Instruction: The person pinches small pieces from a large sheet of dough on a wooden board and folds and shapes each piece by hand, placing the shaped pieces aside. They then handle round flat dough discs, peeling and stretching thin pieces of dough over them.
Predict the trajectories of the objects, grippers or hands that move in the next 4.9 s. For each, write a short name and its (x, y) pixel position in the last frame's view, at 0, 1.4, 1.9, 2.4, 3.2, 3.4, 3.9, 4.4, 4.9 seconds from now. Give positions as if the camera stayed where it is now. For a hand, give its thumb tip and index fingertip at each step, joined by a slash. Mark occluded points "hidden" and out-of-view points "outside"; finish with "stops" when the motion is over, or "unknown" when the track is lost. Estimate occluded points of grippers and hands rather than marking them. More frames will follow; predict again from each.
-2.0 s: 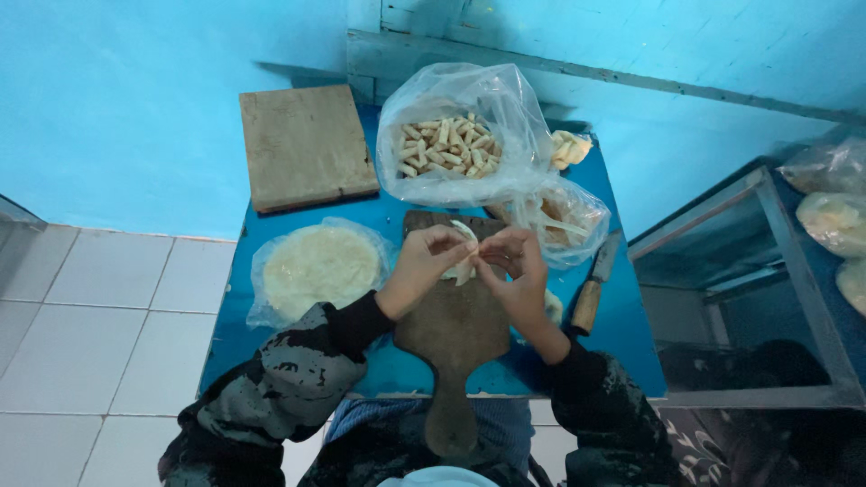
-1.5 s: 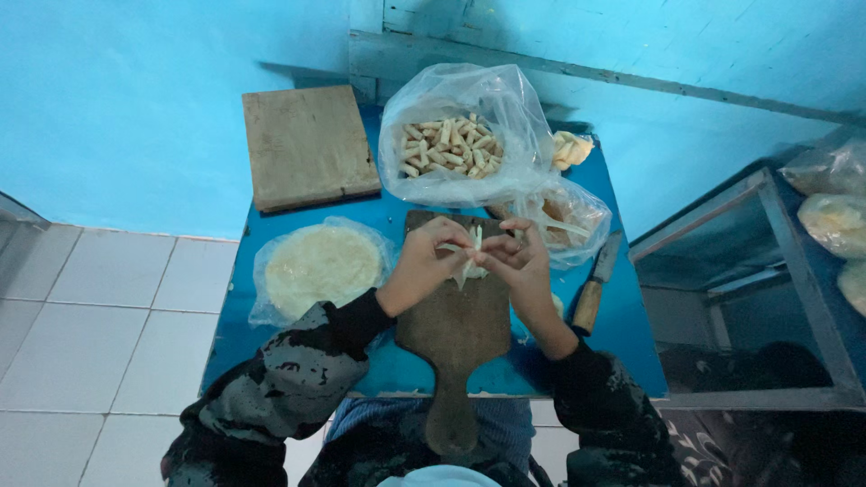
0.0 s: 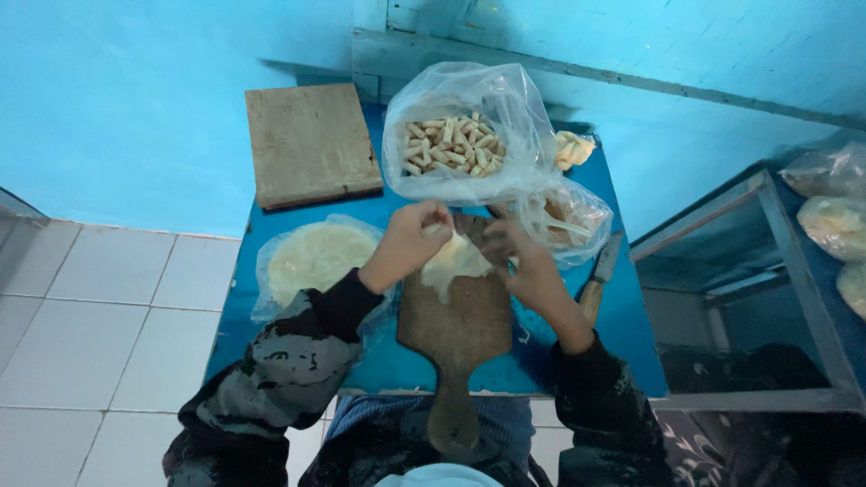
thin dough wrapper piece: (442, 268) (444, 290) stops
thin dough wrapper piece: hidden (459, 253) (444, 261) (427, 270) (473, 239) (480, 241) (479, 244) (435, 225) (481, 248)
thin dough wrapper piece: hidden hidden (458, 258) (477, 258) stops
left hand: (447, 230)/(446, 226) (463, 243)/(460, 240) (422, 261)/(421, 261) (446, 248)/(446, 245) (471, 242)/(471, 238) (471, 245)/(475, 244) (474, 248)/(473, 243) (409, 200)/(420, 202) (471, 252)/(467, 248)
right hand: (493, 266)/(490, 232) (503, 244)/(516, 214) (479, 264)/(471, 234) (488, 255)/(489, 216) (479, 253)/(502, 223) (482, 255)/(508, 220) (482, 252)/(509, 217) (525, 231)/(543, 211) (506, 243)/(523, 220)

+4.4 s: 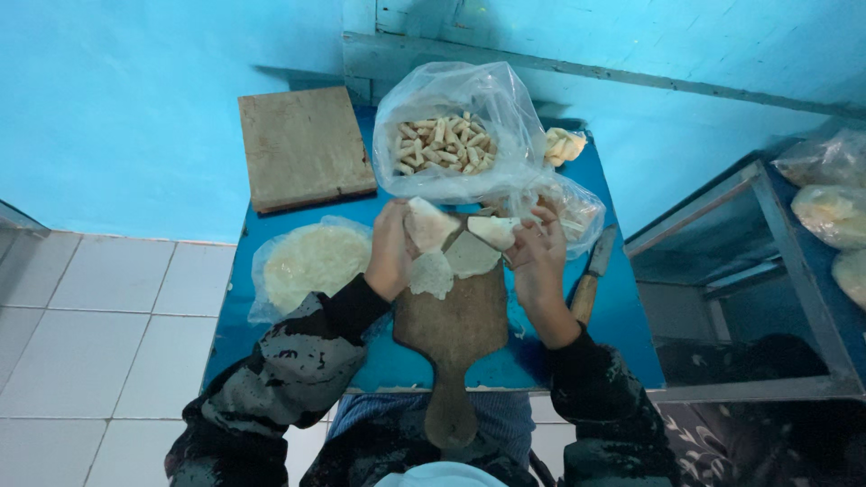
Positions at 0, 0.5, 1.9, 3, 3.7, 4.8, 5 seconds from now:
thin dough wrapper piece: (430, 275) (430, 275) hidden (436, 263) (478, 306) (476, 322) (476, 322)
thin dough wrapper piece: (430, 225) (477, 246) (479, 271) (479, 293) stops
left hand: (404, 200)/(415, 202) (467, 250)/(463, 246) (449, 274)/(453, 267) (425, 255)/(423, 244) (455, 324)/(464, 308) (445, 304)/(454, 294) (443, 320)/(458, 306)
right hand: (520, 228)/(537, 207) (502, 240)/(518, 217) (502, 280)/(492, 254) (469, 264)/(470, 242) (497, 316)/(486, 293) (552, 337)/(534, 319) (528, 330)/(503, 300)

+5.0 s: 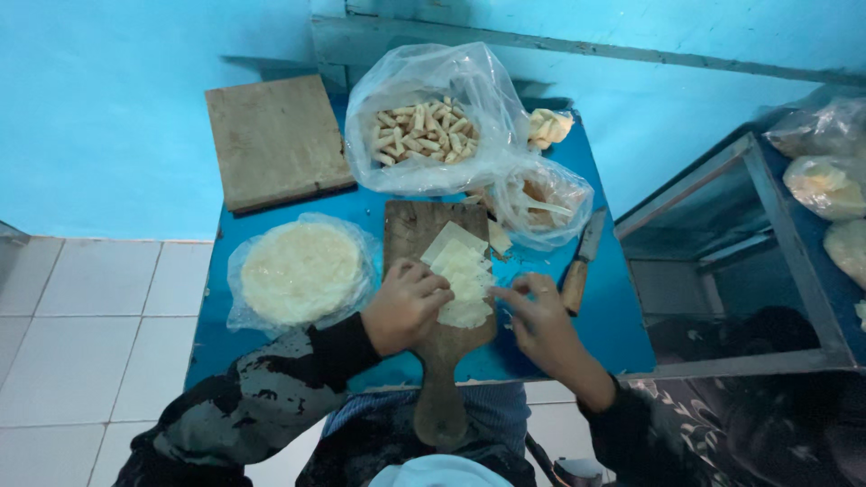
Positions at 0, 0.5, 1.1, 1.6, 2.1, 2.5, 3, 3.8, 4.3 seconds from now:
right hand: (521, 317)/(495, 289) (493, 304)/(470, 273) (497, 285)/(472, 249) (535, 276)/(509, 253) (550, 312)/(529, 295) (492, 292)/(463, 255) (515, 276)/(490, 245) (518, 281)/(489, 259) (495, 258)/(463, 226)

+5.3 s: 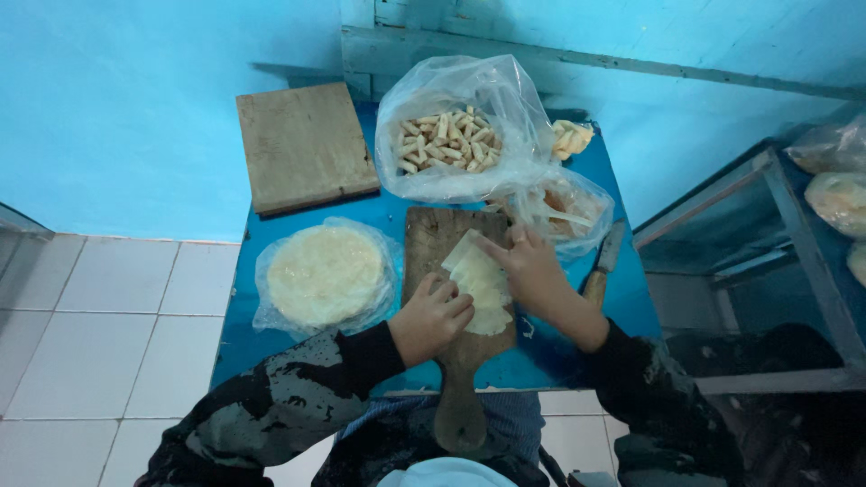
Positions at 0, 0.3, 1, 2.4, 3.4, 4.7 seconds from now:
white plastic spoon: (566, 216) (566, 216) (563, 214) (564, 250) (525, 285) (558, 224)
left hand: (455, 324)/(465, 309) (455, 325)/(462, 310) (450, 322)/(459, 306) (455, 332)/(453, 320) (454, 327)/(448, 313) (463, 335)/(474, 325)
right hand: (511, 270)/(477, 234) (517, 280)/(482, 246) (580, 216)/(587, 192) (603, 248)/(624, 222) (561, 311)/(581, 303) (492, 319)/(514, 291)

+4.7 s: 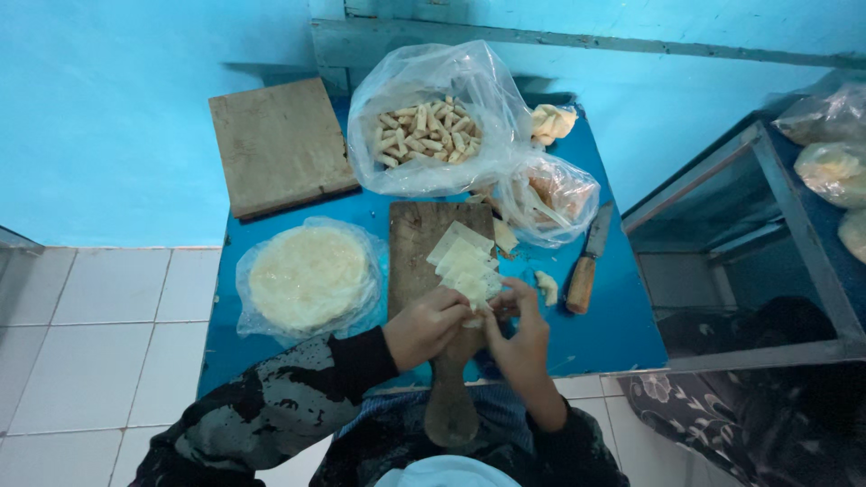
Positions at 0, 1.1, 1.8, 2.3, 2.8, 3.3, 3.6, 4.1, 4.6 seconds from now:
thin dough wrapper piece: (474, 314) (475, 309) (469, 304) (469, 299) (466, 293) (466, 289) (466, 285) (456, 266) (469, 263)
left hand: (456, 327)/(467, 317) (468, 325)/(470, 316) (464, 304)/(463, 300) (457, 303)/(458, 302) (457, 294)/(456, 289) (456, 291)/(455, 285) (457, 288)/(454, 282) (445, 265)/(450, 242) (463, 274)/(453, 232)
right hand: (485, 310)/(505, 281) (484, 316)/(497, 278) (482, 318)/(483, 298) (482, 300)/(478, 269) (475, 301)/(475, 281) (472, 292)/(474, 279) (477, 294)/(475, 282) (471, 277)/(461, 259) (479, 268)/(489, 233)

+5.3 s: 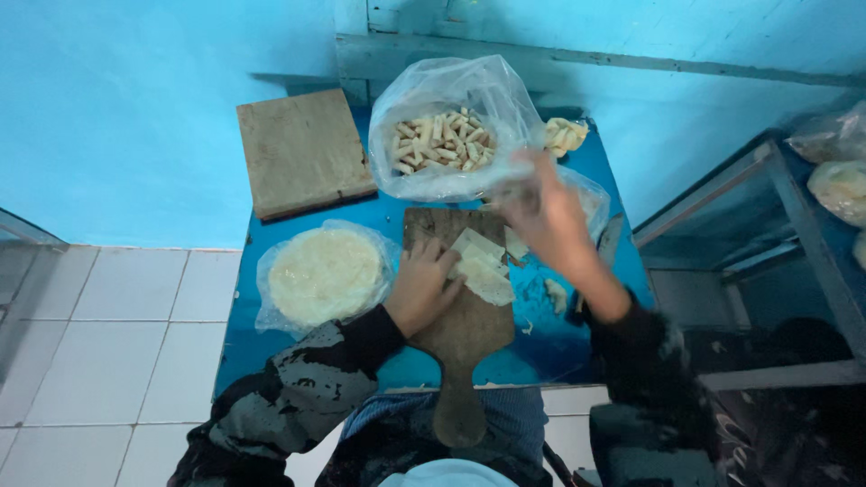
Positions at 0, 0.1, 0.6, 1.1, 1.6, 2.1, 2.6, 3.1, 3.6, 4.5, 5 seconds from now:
white plastic spoon: (555, 219) (555, 219) (555, 219) (555, 219) (555, 219) (555, 219) (552, 217) (550, 216) (560, 200) (569, 199) (577, 207)
thin dough wrapper piece: (489, 283) (489, 283) (484, 275) (484, 281) (486, 307) (483, 295) stops
left hand: (460, 280)/(456, 261) (461, 278)/(459, 264) (457, 283)/(454, 265) (456, 295)/(458, 283) (457, 312)/(458, 296) (454, 312)/(457, 292) (456, 299)/(453, 282) (450, 297)/(450, 279) (451, 294)/(451, 277) (454, 296)/(455, 274) (455, 295)/(455, 268)
right hand: (499, 207)/(515, 164) (504, 260)/(508, 220) (506, 274)/(513, 245) (506, 287)/(508, 252) (510, 307)/(502, 263) (483, 290)/(476, 262) (525, 229)/(524, 207) (563, 217)/(564, 196) (553, 196)/(567, 176) (598, 188)/(613, 171) (607, 199)/(625, 184)

